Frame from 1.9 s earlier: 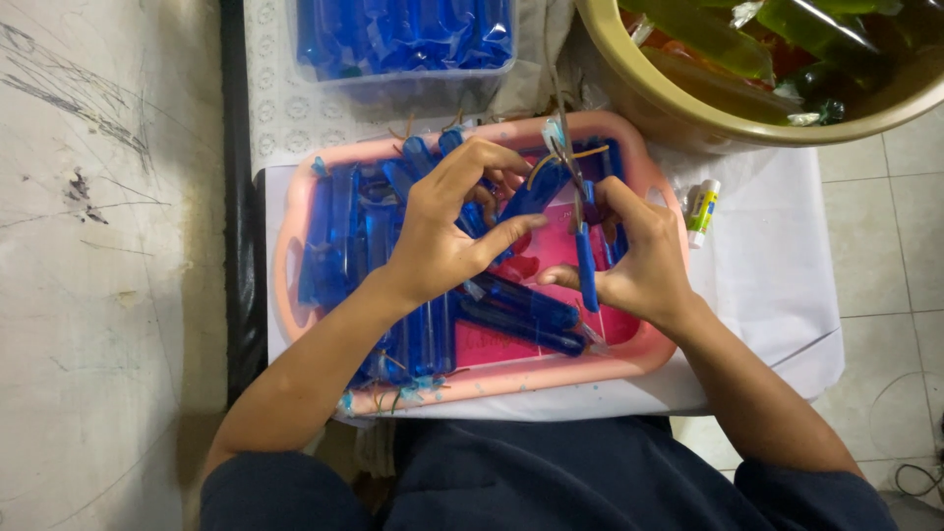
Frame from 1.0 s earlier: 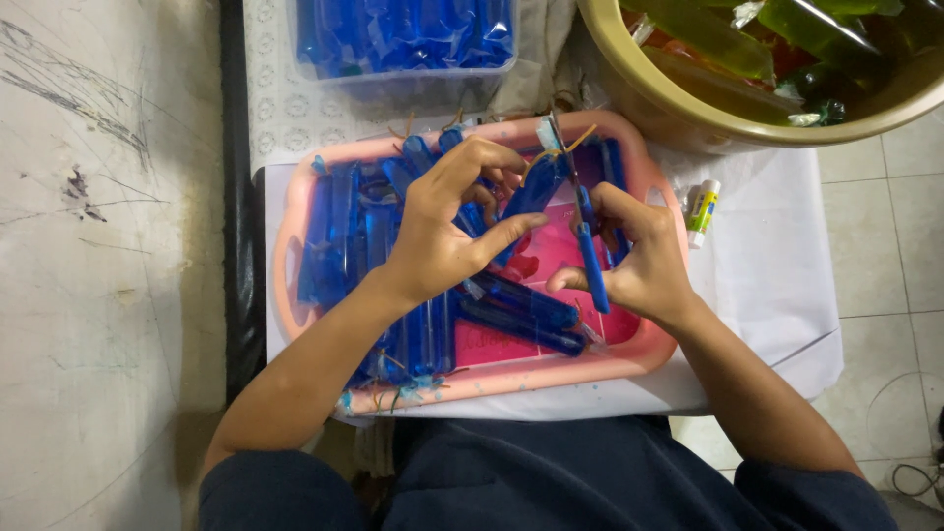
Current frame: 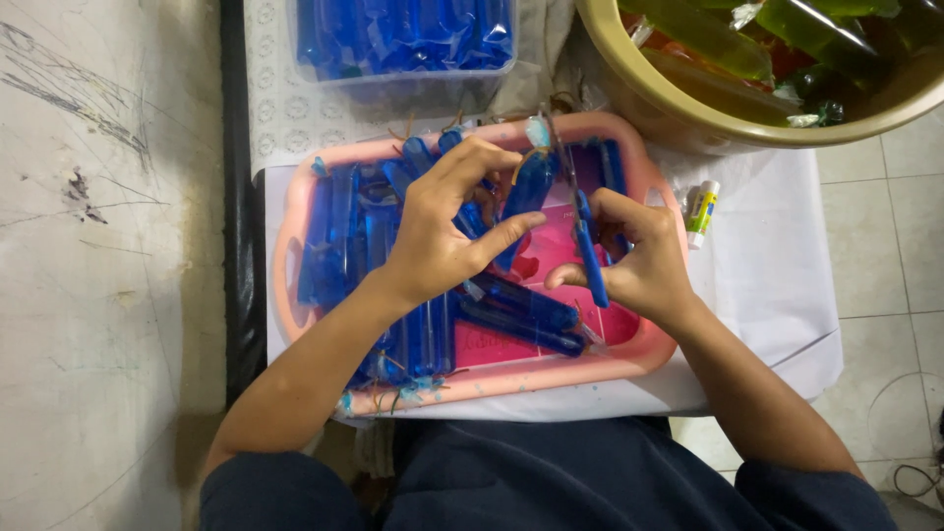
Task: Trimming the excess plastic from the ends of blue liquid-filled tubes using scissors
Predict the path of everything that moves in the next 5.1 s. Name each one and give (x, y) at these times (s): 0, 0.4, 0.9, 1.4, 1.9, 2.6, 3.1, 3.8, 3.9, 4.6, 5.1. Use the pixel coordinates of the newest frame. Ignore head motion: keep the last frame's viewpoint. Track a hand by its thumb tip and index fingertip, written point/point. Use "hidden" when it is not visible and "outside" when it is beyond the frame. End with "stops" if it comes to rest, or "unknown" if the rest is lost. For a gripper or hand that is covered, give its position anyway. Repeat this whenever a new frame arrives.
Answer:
blue-handled scissors: (580, 208) (587, 199) (595, 194) (596, 203) (569, 225) (571, 217) (569, 217) (569, 217) (569, 217) (568, 210) (632, 172)
blue liquid-filled tube: (522, 204) (503, 198) (507, 204) (502, 201) (502, 206) (506, 210) (503, 213) (503, 213) (502, 213) (502, 213) (507, 198)
left hand: (540, 211)/(524, 165) (530, 210)/(506, 170) (532, 207)/(522, 192) (526, 185)/(513, 162) (528, 192)/(506, 165) (533, 205)/(512, 174) (533, 210)/(512, 177) (532, 209)/(511, 179) (532, 207)/(510, 181) (531, 206)/(509, 184) (520, 179)/(499, 147)
right hand: (543, 280)/(580, 239) (546, 271)/(576, 233) (552, 256)/(575, 223) (553, 268)/(577, 216) (541, 295)/(564, 228) (541, 284)/(573, 233) (539, 283)/(578, 235) (541, 281)/(583, 241) (539, 282)/(583, 242) (540, 275)/(584, 244) (571, 231)/(596, 205)

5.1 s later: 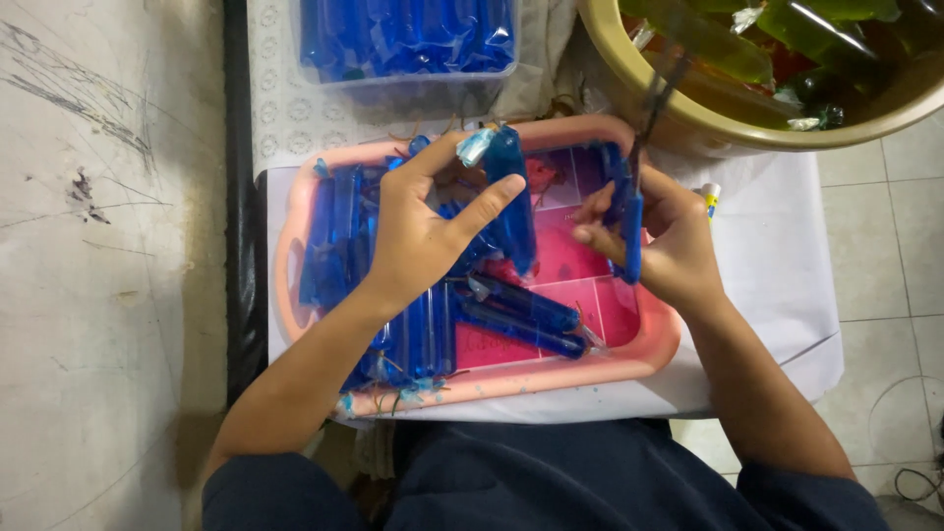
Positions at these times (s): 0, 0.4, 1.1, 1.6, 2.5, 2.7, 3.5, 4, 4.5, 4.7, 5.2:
blue-handled scissors: (634, 174) (699, 141) (738, 134) (736, 134) (668, 142) (664, 143) (579, 192) (603, 185) (576, 214) (569, 225) (536, 243)
blue liquid-filled tube: (510, 199) (554, 239) (602, 204) (593, 202) stops
blue liquid-filled tube: hidden (476, 184) (476, 184) (476, 184) (493, 211) (490, 215) (498, 187) (528, 173) (511, 190) (512, 183) (498, 198)
left hand: (523, 180)/(502, 148) (568, 220)/(539, 214) (595, 194)/(578, 201) (586, 240)/(595, 202) (474, 231)/(505, 209) (462, 245)/(507, 215) (495, 193)/(531, 193) (522, 194)/(557, 172) (518, 169)/(463, 188) (516, 166)/(457, 155) (512, 164)/(471, 133)
right hand: (572, 232)/(598, 206) (618, 185)/(652, 170) (646, 166)/(689, 155) (643, 165)/(687, 153) (598, 199)/(633, 165) (592, 203)/(627, 169) (543, 251)/(560, 223) (531, 261)/(559, 225) (530, 259)/(559, 235) (528, 264)/(559, 242) (512, 289)/(538, 251)

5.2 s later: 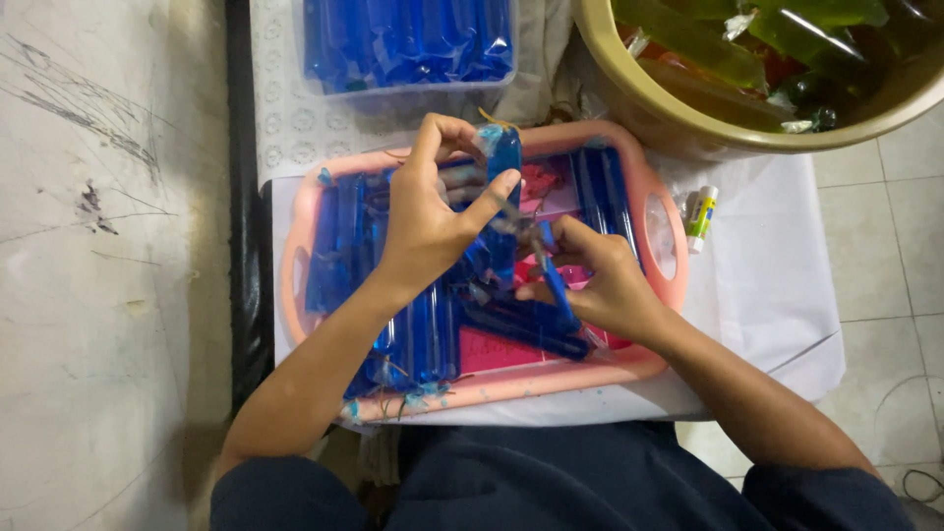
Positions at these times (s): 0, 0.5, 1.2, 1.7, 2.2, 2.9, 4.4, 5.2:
blue-handled scissors: (538, 248) (592, 213) (564, 232) (559, 234) (558, 235) (555, 230) (571, 220) (553, 242)
blue liquid-filled tube: (501, 204) (496, 215) (488, 222) (491, 224) (491, 224) (489, 224) (494, 239) (490, 236)
left hand: (513, 171)/(474, 142) (515, 178)/(514, 134) (502, 181)/(517, 148) (507, 184)/(522, 162) (504, 184)/(521, 168) (497, 181)/(513, 166) (513, 192)/(517, 168) (505, 183)/(487, 171)
right hand: (515, 294)/(540, 256) (557, 271)/(561, 233) (555, 295)/(551, 269) (548, 303)/(554, 271) (546, 306)/(562, 275) (542, 306)/(563, 275) (551, 284)/(567, 260) (535, 314)/(551, 265)

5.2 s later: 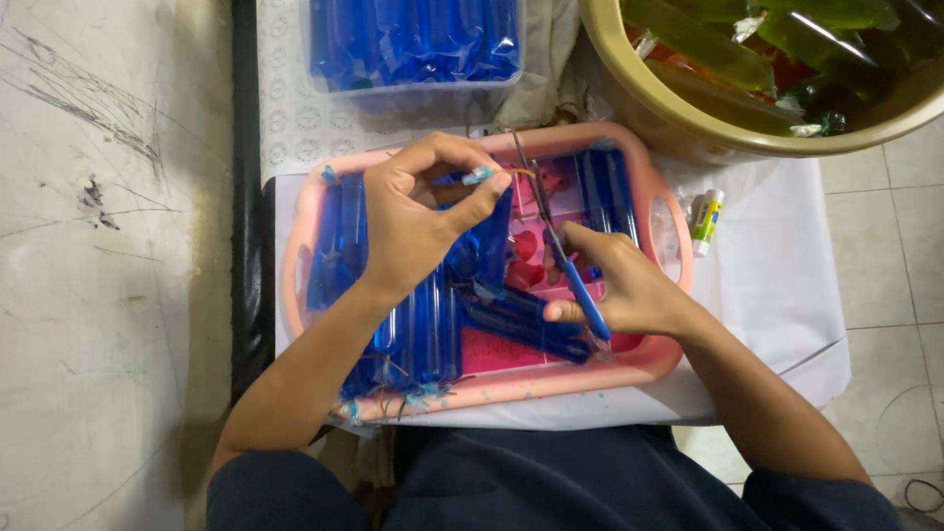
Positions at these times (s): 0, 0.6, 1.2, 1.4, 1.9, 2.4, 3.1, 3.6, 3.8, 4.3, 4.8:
blue-handled scissors: (556, 243) (550, 237) (550, 233) (551, 233) (557, 236) (571, 238) (586, 206) (581, 176) (593, 169) (581, 180) (595, 177)
blue liquid-filled tube: (493, 236) (498, 242) (492, 243) (494, 243) (496, 243) (517, 244) (545, 226) (576, 225) (579, 218) stops
left hand: (508, 183)/(490, 171) (531, 207)/(513, 187) (522, 202)/(507, 187) (521, 202)/(506, 189) (524, 204)/(508, 190) (532, 219)/(518, 206) (524, 187)/(510, 150) (503, 296)/(499, 239) (493, 287)/(499, 235) (477, 271)/(492, 239) (488, 239)/(518, 193)
right hand: (537, 315)/(553, 266) (542, 313)/(563, 268) (542, 315)/(572, 273) (543, 314)/(575, 274) (543, 309)/(571, 273) (527, 297)/(541, 249) (539, 256)/(561, 216) (586, 244)/(599, 210) (592, 225)/(616, 195) (570, 241)/(592, 209) (562, 223)/(592, 204)

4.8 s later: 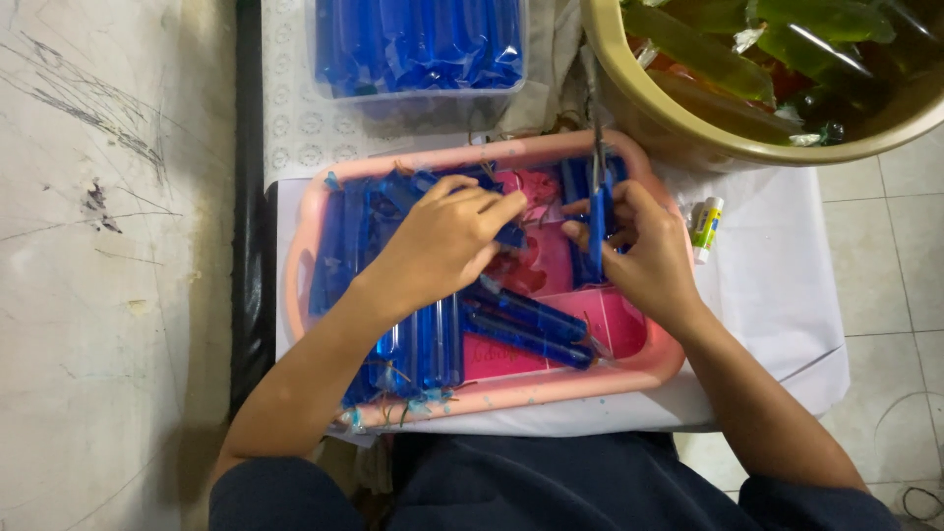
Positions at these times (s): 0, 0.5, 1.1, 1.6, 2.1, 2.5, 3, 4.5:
blue-handled scissors: (599, 184) (614, 181) (703, 165) (663, 185) (599, 220) (574, 241) (567, 235) (566, 231)
blue liquid-filled tube: (469, 211) (493, 182) (543, 196) (543, 235) (500, 221) (497, 226) (500, 234) (499, 240)
left hand: (492, 245)/(522, 199) (505, 185)/(467, 155) (512, 215)/(495, 169) (545, 261)/(555, 229) (510, 194)/(533, 177) (506, 189)/(532, 197) (520, 201)/(545, 203) (522, 199)/(544, 202)
right hand: (566, 229)/(595, 211) (571, 230)/(598, 210) (613, 196)/(655, 182) (579, 236)/(624, 206) (562, 280)/(569, 228) (547, 310)/(553, 256) (552, 308)/(564, 260) (551, 314)/(571, 275)

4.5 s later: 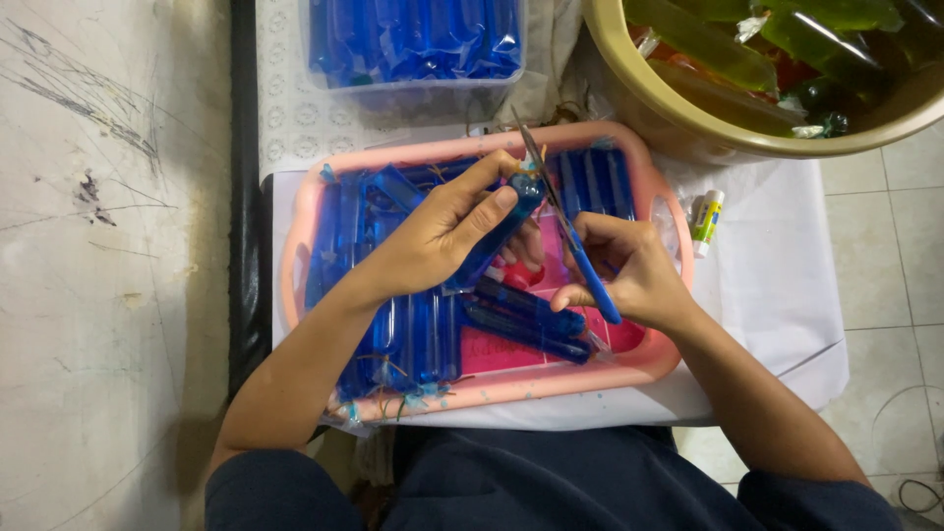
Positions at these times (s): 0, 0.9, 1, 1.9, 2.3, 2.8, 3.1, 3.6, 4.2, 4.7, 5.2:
blue-handled scissors: (563, 224) (582, 228) (578, 228) (557, 233) (556, 233) (555, 230) (554, 228) (553, 225) (590, 214) (573, 236) (632, 199)
blue liquid-filled tube: (494, 233) (484, 239) (483, 238) (484, 241) (487, 240) (488, 240) (488, 240) (487, 240) (499, 225) (520, 214) (525, 229)
left hand: (517, 191)/(541, 195) (527, 207)/(510, 175) (527, 208)/(502, 170) (534, 226)/(486, 186) (537, 231)/(490, 189) (541, 233)/(492, 190) (540, 233)/(490, 187) (540, 232)/(489, 185) (517, 214)/(503, 185) (528, 212)/(526, 154) (547, 244)/(519, 176)
right hand: (548, 308)/(568, 269) (551, 290)/(556, 254) (548, 297)/(553, 257) (535, 311)/(558, 264) (534, 311)/(559, 265) (540, 308)/(565, 269) (542, 310)/(567, 272) (542, 305)/(572, 276) (539, 280)/(554, 228) (525, 292)/(549, 250) (587, 251)/(620, 210)

